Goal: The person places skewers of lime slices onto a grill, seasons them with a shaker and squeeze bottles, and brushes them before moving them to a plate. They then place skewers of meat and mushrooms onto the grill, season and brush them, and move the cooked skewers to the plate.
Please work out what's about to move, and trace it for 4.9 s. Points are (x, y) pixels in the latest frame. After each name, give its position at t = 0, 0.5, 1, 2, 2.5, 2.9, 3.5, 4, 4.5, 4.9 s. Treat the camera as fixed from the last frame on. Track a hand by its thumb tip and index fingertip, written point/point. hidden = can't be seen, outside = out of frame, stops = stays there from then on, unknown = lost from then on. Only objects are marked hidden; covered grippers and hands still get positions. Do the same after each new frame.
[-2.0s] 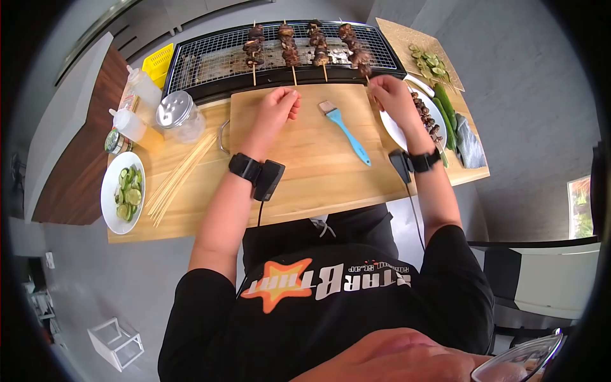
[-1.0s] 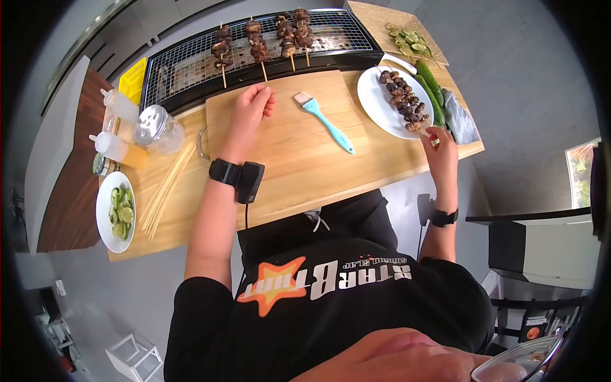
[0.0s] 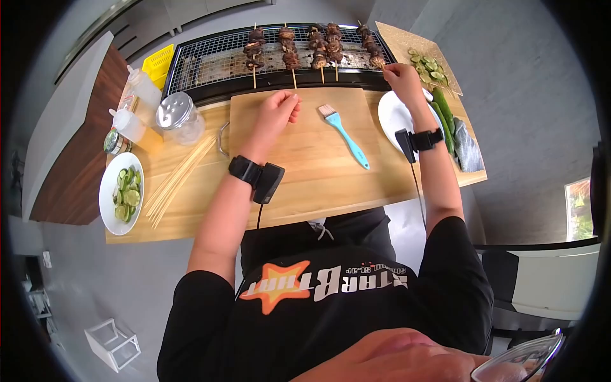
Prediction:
meat and mushroom skewer: (254, 49) (254, 49) (254, 49) (254, 49) (254, 49) (254, 49) (254, 49) (254, 49) (238, 48) (244, 48)
meat and mushroom skewer: (427, 119) (427, 119) (433, 123) (347, 116) (234, 45) (221, 54) (211, 53) stops
left hand: (296, 96)/(301, 103) (296, 96)/(302, 102) (296, 96)/(301, 103) (338, 160)/(342, 162) (229, 71)/(236, 79) (218, 68)/(220, 76) (206, 77)/(208, 76) (237, 77)/(248, 86) (236, 77)/(241, 77) (228, 72)/(243, 83)
right hand: (385, 71)/(386, 72) (411, 122)/(414, 113) (443, 153)/(443, 151) (338, 172)/(338, 162) (331, 181)/(331, 178) stops

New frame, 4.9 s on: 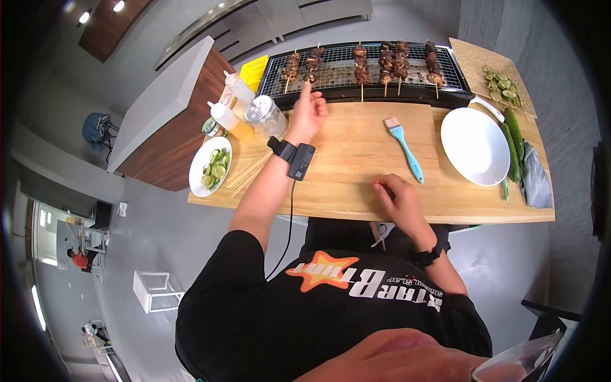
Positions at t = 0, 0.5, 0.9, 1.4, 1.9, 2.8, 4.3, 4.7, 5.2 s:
meat and mushroom skewer: (361, 65) (361, 64) (339, 62) (334, 65) stops
meat and mushroom skewer: (386, 63) (386, 63) (386, 63) (386, 63) (385, 63) (357, 62) stops
left hand: (306, 84)/(320, 93) (360, 92)/(364, 94) (338, 87)/(343, 87) (350, 91)/(361, 98) (385, 90)/(394, 97) (354, 89)/(366, 98) (376, 106)/(376, 108) (378, 112)/(378, 114) (269, 118)/(239, 107)
right hand: (378, 187)/(379, 184) (379, 187)/(379, 184) (378, 187)/(379, 184) (379, 188)/(380, 184) (379, 188)/(379, 185) (384, 184)/(385, 180) (394, 113)/(392, 110) (411, 169)/(414, 152) (413, 168)/(411, 155)

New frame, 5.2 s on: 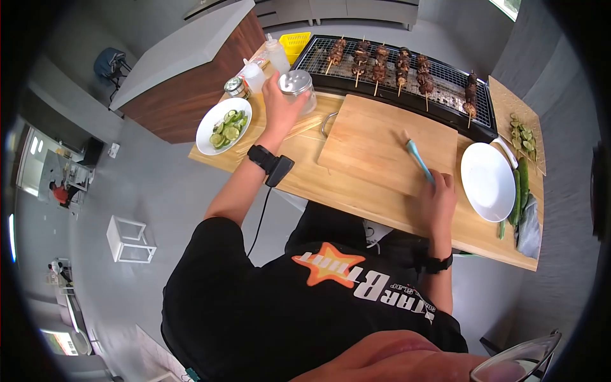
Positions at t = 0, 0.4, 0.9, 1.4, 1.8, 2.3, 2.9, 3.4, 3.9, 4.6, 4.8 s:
blue basting brush: (420, 160) (415, 166) (425, 160) (458, 166) (455, 167) (441, 159) (439, 157) (499, 111) (487, 91) (475, 98) (475, 90)
clear shaker jar with metal lid: (298, 92) (310, 73) (351, 31) (463, 70) (452, 70) (293, 74) (296, 89) stops
left hand: (305, 94)/(277, 74) (325, 84)/(293, 56) (371, 47)/(398, 33) (453, 76)/(488, 67) (449, 86)/(463, 49) (304, 79)/(272, 57) (327, 94)/(289, 68) (468, 122)/(467, 133) (466, 119)/(469, 129) stops
right hand: (431, 185)/(433, 172) (431, 185)/(433, 178) (439, 184)/(440, 176) (454, 183)/(458, 178) (453, 183)/(458, 179) (443, 181)/(447, 175) (444, 179)/(448, 172) (508, 128)/(510, 119) (491, 94)/(492, 88) (477, 98)/(477, 92) (477, 89)/(475, 83)

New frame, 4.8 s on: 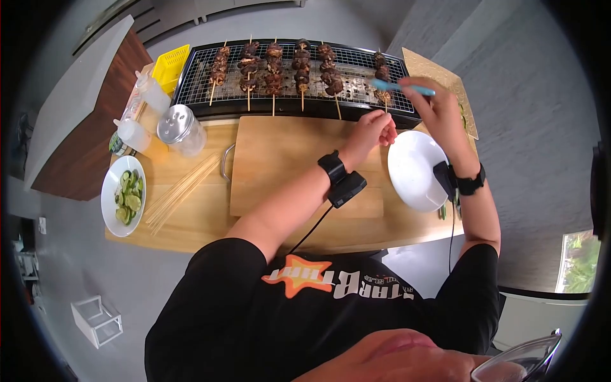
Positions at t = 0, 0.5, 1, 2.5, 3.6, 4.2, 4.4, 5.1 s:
meat and mushroom skewer: (382, 77) (374, 81) (366, 84) hidden (360, 74) stops
blue basting brush: (401, 88) (345, 59) (323, 42) (254, 48) (373, 52) (360, 47) (340, 45) (385, 93)
left hand: (388, 115)/(391, 128) (380, 111)/(384, 124) (380, 112)/(386, 122) (381, 109)/(381, 125) (371, 109)/(372, 122) (379, 111)/(373, 124) (358, 114)/(364, 122) (338, 110)/(342, 116)
right hand: (408, 93)/(404, 84) (350, 69)/(347, 60) (332, 45)/(330, 36) (264, 51)/(260, 44) (379, 54)/(377, 48) (368, 48)/(365, 42) (346, 46)/(343, 40) (395, 102)/(391, 90)

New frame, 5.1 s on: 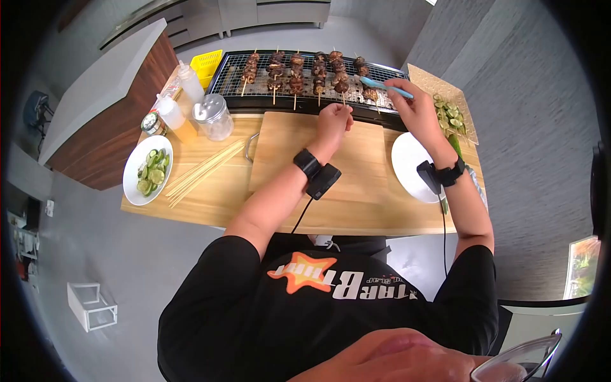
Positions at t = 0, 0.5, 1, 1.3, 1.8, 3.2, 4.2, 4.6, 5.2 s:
meat and mushroom skewer: (319, 74) (319, 74) (319, 74) (319, 74) (319, 74) (331, 61) (333, 67) (316, 72) (317, 74)
blue basting brush: (384, 87) (352, 58) (362, 89) (356, 68) (338, 53) (392, 67) (388, 65) (342, 47) (347, 93)
left hand: (349, 108)/(351, 113) (353, 112)/(352, 117) (350, 110)/(350, 115) (350, 111)/(351, 116) (317, 97)/(329, 109) (334, 98)/(341, 104) (327, 97)/(332, 101) (322, 97)/(327, 99) (321, 95)/(326, 99)
right hand: (392, 93)/(389, 85) (358, 59)/(357, 55) (369, 92)/(366, 86) (363, 75)/(361, 68) (344, 54)/(343, 49) (387, 37)/(381, 38) (396, 34)/(389, 43) (345, 48)/(343, 43) (357, 90)/(350, 91)

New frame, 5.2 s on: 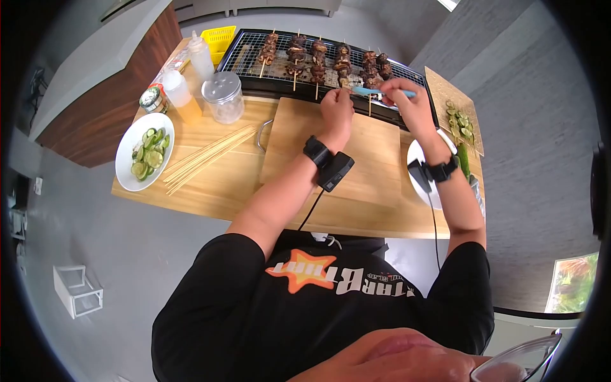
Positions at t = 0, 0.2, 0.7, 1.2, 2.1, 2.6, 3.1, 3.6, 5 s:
meat and mushroom skewer: (343, 65) (343, 66) (346, 65) (346, 65) (397, 63) (420, 91) stops
blue basting brush: (379, 92) (396, 135) (397, 189) (392, 191) (398, 196) (402, 197) (398, 194) (405, 135) (363, 49)
left hand: (346, 88)/(350, 92) (345, 87)/(351, 93) (315, 86)/(336, 100) (332, 87)/(345, 100) (399, 94)/(399, 100) (422, 115)/(424, 123) (354, 93)/(356, 110) (319, 93)/(325, 101) (325, 92)/(325, 103)
right hand: (390, 90)/(382, 90) (411, 141)/(404, 138) (408, 199)/(404, 196) (404, 199)/(401, 195) (407, 203)/(402, 198) (410, 202)/(404, 199) (407, 201)/(403, 198) (419, 143)/(413, 137) (369, 52)/(367, 50)

